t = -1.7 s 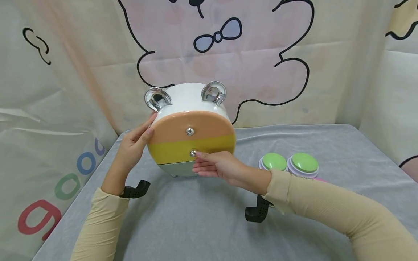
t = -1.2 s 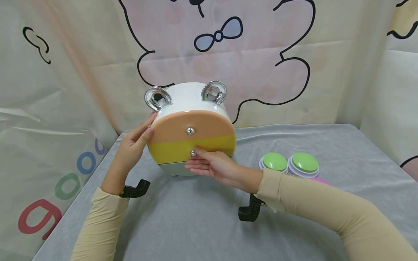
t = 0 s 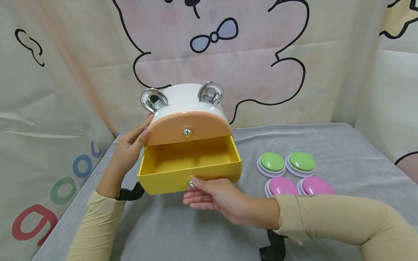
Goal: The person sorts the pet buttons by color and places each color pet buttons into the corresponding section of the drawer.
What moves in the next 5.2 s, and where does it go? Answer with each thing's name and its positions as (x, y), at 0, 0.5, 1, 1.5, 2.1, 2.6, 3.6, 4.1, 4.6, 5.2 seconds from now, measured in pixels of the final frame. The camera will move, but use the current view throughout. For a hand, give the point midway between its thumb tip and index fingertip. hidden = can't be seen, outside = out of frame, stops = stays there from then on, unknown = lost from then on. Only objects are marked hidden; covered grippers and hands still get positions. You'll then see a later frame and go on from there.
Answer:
yellow drawer: (189, 166) (190, 171) (190, 174) (190, 179) stops
green pet button: (271, 164) (271, 164) (271, 164) (271, 164) (271, 164) (271, 164) (271, 164) (271, 164) (270, 162) (271, 155)
right hand: (191, 186) (192, 199) (191, 207) (193, 215) (199, 236) (246, 226) (279, 156) (278, 160) (276, 162) (277, 153)

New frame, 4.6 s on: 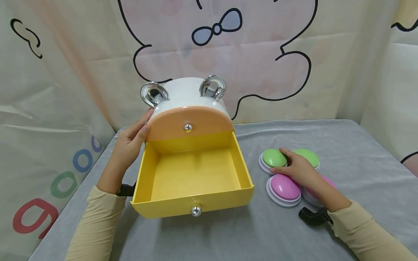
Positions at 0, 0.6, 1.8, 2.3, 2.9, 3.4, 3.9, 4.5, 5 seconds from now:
green pet button: (274, 160) (275, 153) (215, 150) (190, 163) (173, 175) (167, 177) (167, 181) (168, 182) (171, 184)
right hand: (278, 159) (280, 151) (221, 146) (192, 160) (174, 171) (168, 170) (167, 175) (169, 178) (173, 175)

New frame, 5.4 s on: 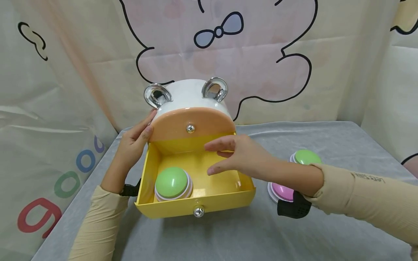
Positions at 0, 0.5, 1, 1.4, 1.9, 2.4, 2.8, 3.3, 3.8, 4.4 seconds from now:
green pet button: (306, 158) (306, 158) (306, 158) (306, 158) (306, 158) (306, 161) (305, 161) (291, 140) (268, 135) (240, 141)
right hand: (208, 160) (258, 143) (290, 138) (309, 141) (316, 150) (313, 158) (311, 157) (297, 138) (275, 131) (246, 137)

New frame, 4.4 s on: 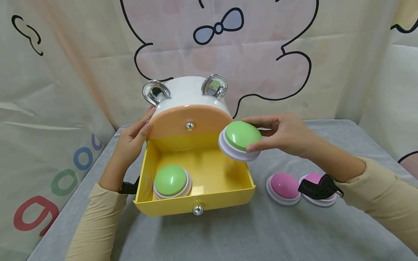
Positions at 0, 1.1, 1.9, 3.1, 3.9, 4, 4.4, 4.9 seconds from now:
green pet button: (240, 140) (208, 158) (208, 166) stops
right hand: (246, 136) (210, 156) (207, 168) (213, 239) (202, 218) (201, 217) (198, 216) (198, 211)

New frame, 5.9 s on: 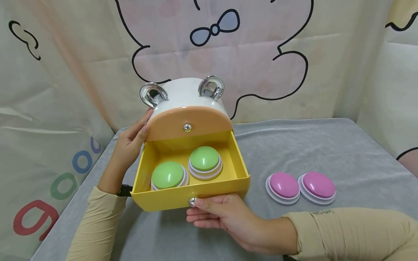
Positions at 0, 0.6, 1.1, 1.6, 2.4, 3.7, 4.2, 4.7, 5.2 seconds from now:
yellow drawer: (190, 173) (190, 171) (190, 165) (190, 162) (189, 152) (190, 146) stops
left hand: (152, 118) (153, 118) (152, 118) (152, 118) (153, 118) (154, 119) (159, 125) (159, 125) unknown
right hand: (194, 207) (193, 202) (194, 190) (194, 182) (192, 164) (192, 154) (198, 177) (196, 168) (197, 169)

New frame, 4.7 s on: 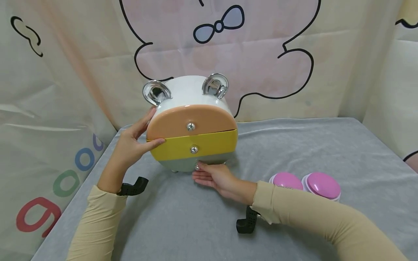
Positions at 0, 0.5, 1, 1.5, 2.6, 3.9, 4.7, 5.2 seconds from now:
gray-green drawer: (192, 164) (192, 164) (197, 171) (198, 179) (200, 190) stops
right hand: (199, 167) (199, 168) (200, 182) (201, 198) (202, 225) (282, 181) (287, 180) (287, 186)

